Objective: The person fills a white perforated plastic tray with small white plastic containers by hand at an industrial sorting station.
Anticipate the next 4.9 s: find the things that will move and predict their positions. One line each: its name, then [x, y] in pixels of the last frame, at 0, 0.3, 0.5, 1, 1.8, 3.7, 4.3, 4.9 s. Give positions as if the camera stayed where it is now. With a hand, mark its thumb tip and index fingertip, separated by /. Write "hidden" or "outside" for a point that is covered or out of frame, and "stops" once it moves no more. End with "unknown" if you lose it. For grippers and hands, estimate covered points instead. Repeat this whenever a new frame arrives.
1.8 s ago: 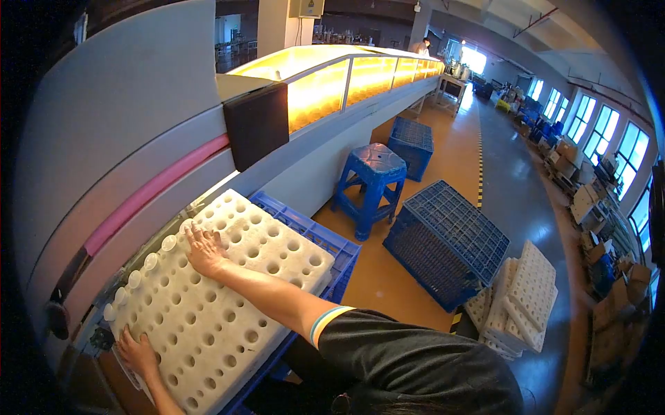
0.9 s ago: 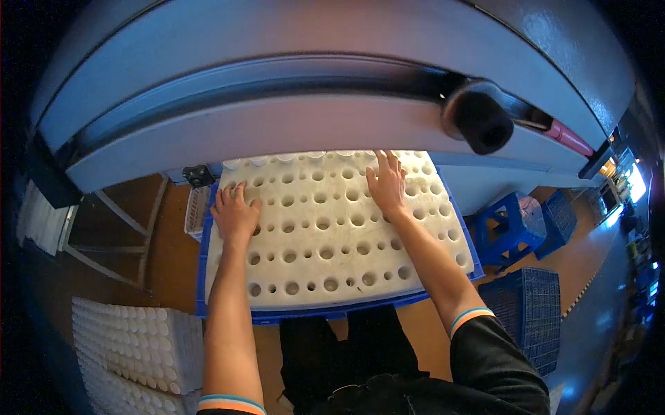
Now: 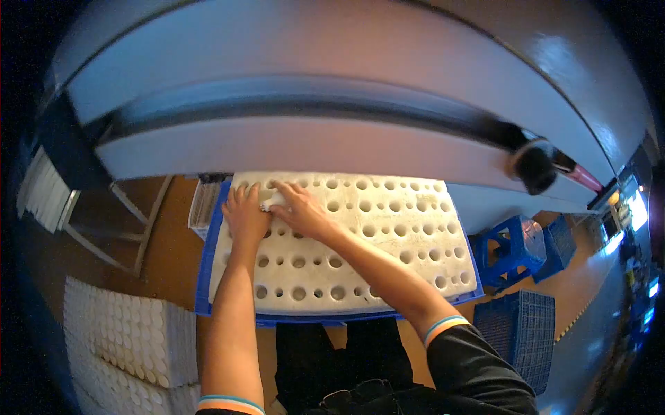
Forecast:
left hand: [269, 209]/[256, 186] [264, 206]/[253, 185] [271, 204]/[256, 188] [265, 199]/[254, 184] [266, 205]/[252, 188] [296, 180]/[309, 172] [362, 197]/[355, 182] [240, 166]/[234, 166]
right hand: [273, 210]/[275, 183] [299, 195]/[306, 180] [421, 174]/[433, 167] [415, 172]/[424, 169] [331, 178]/[331, 169] [364, 172]/[345, 164] [364, 176]/[345, 174] [351, 175]/[336, 169]

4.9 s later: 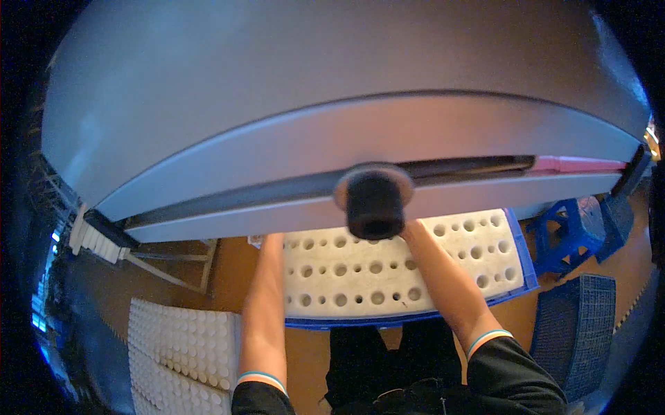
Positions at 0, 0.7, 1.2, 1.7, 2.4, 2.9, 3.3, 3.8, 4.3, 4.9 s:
small white plastic cup: hidden hidden hidden [376, 211] [274, 216] stops
small white plastic cup: hidden hidden hidden hidden hidden hidden hidden hidden [358, 203] [262, 233]
left hand: [277, 187]/[274, 186] [313, 192]/[323, 184] [340, 191]/[351, 179] [376, 209]/[368, 193] [269, 211]/[271, 209] [276, 213]/[259, 202] [337, 194]/[348, 187] [362, 196]/[365, 196] [359, 214]/[345, 196] [278, 230]/[257, 218]
right hand: [383, 180]/[370, 175] [404, 173]/[385, 169] [391, 180]/[378, 166] [391, 172]/[373, 169] [385, 179]/[374, 173] [405, 172]/[388, 166] [405, 172]/[383, 165] [372, 188]/[365, 184] stops

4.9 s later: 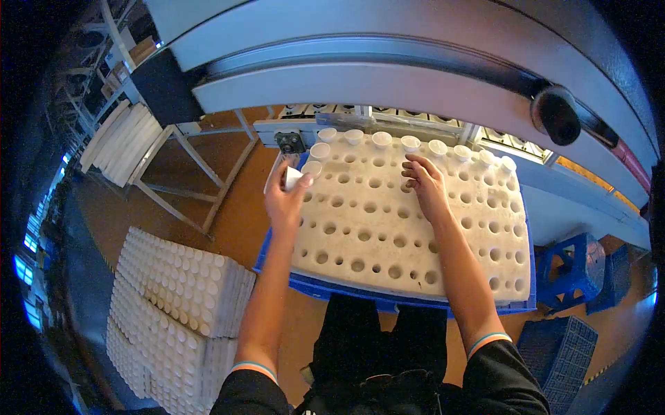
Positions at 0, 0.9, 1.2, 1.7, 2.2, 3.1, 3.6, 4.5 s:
small white plastic cup: [294, 178] [304, 193] stops
small white plastic cup: hidden [424, 172] [401, 184] [329, 208] [294, 218] stops
small white plastic cup: hidden hidden hidden hidden hidden [421, 178] [388, 203] [276, 238]
left hand: [314, 179]/[294, 163] [315, 201]/[303, 173] [374, 208]/[368, 175] [333, 210]/[326, 197] [295, 216]/[286, 201] [353, 224]/[354, 211] [402, 209]/[391, 185] [273, 234]/[274, 229]
right hand: [416, 163]/[408, 156] [438, 153]/[420, 147] [406, 164]/[393, 162] [400, 170]/[383, 167] [418, 163]/[403, 158] [433, 158]/[418, 151] [389, 192]/[379, 167] [395, 179]/[383, 171]

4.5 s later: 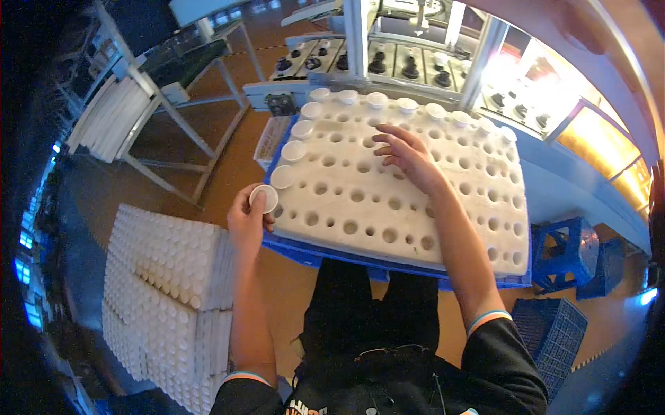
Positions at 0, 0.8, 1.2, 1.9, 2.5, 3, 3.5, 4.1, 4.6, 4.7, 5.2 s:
small white plastic cup: hidden [425, 130] [441, 137] [513, 153] stops
small white plastic cup: hidden hidden hidden hidden hidden [410, 126] [371, 128] [522, 169] [520, 171] stops
left hand: [260, 194]/[262, 189] [318, 202]/[311, 181] [361, 216]/[360, 197] stops
right hand: [391, 136]/[379, 129] [442, 119]/[423, 112] [448, 123]/[442, 122] [529, 149]/[528, 147] [449, 122]/[429, 117] [434, 121]/[420, 118] [366, 145]/[364, 124] [522, 157]/[531, 153] [498, 144]/[510, 133] [490, 144]/[501, 131] [432, 129]/[432, 117]

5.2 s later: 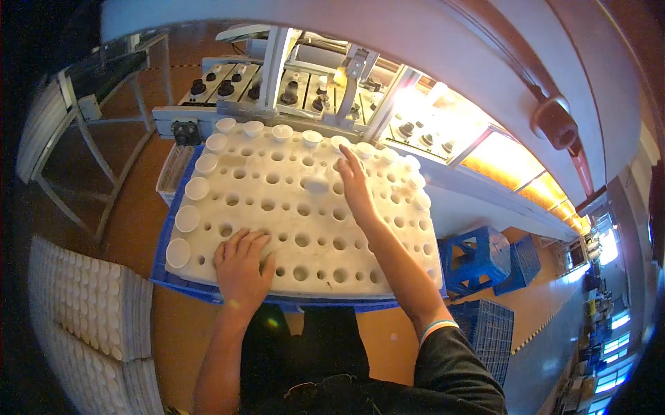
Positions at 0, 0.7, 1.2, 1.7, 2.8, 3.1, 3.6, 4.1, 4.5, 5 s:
small white plastic cup: [315, 185] [415, 187] [428, 214] hidden [429, 223] stops
small white plastic cup: hidden hidden hidden hidden [385, 210] [437, 247] stops
small white plastic cup: hidden hidden hidden hidden hidden hidden hidden hidden [319, 177] [360, 193]
left hand: [269, 258]/[265, 239] [269, 256]/[265, 237] [270, 256]/[266, 238] [268, 257]/[266, 238] [306, 230]/[303, 209] [307, 231]/[303, 211] [307, 230]/[303, 211] [301, 213]/[283, 181] [315, 198]/[304, 164] [312, 196]/[317, 184]
right hand: [340, 164]/[339, 151] [403, 196]/[415, 178] [427, 228]/[436, 208] [422, 207]/[430, 194] [386, 206]/[392, 206] [425, 239]/[437, 242] [408, 228]/[418, 212] [369, 176]/[352, 165] [330, 186]/[343, 163] [355, 201]/[371, 184]

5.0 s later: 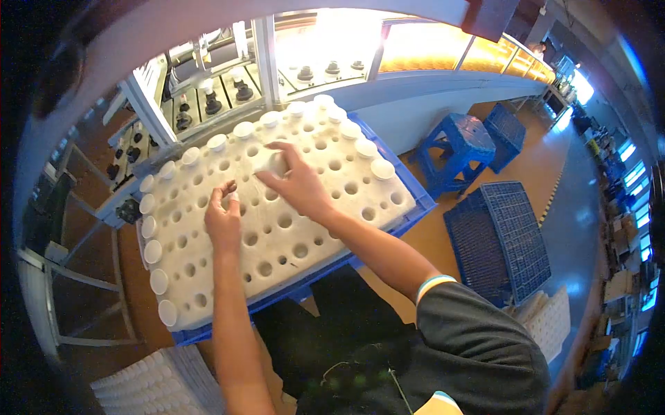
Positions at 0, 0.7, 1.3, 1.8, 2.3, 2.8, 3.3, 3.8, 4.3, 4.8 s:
small white plastic cup: [274, 164] [391, 186] [401, 194] stops
small white plastic cup: hidden hidden hidden [234, 182] [369, 180] [369, 194] [369, 209] stops
small white plastic cup: hidden hidden hidden hidden hidden hidden hidden [241, 158] [229, 192] [319, 224]
left hand: [235, 195]/[233, 183] [235, 196]/[235, 188] [222, 190]/[193, 177] [243, 198]/[230, 186] [234, 197]/[232, 185] [237, 195]/[237, 186] [210, 195]/[193, 184] [214, 190]/[192, 180] [212, 197]/[198, 180] [212, 196]/[210, 182]
right hand: [263, 178]/[274, 152] [363, 180]/[370, 146] [270, 145]/[250, 148] [228, 187]/[227, 164] [341, 195]/[355, 188] [326, 189]/[327, 166] [262, 153]/[248, 151] [254, 154]/[244, 151] [227, 197]/[224, 175] [306, 232]/[309, 223]

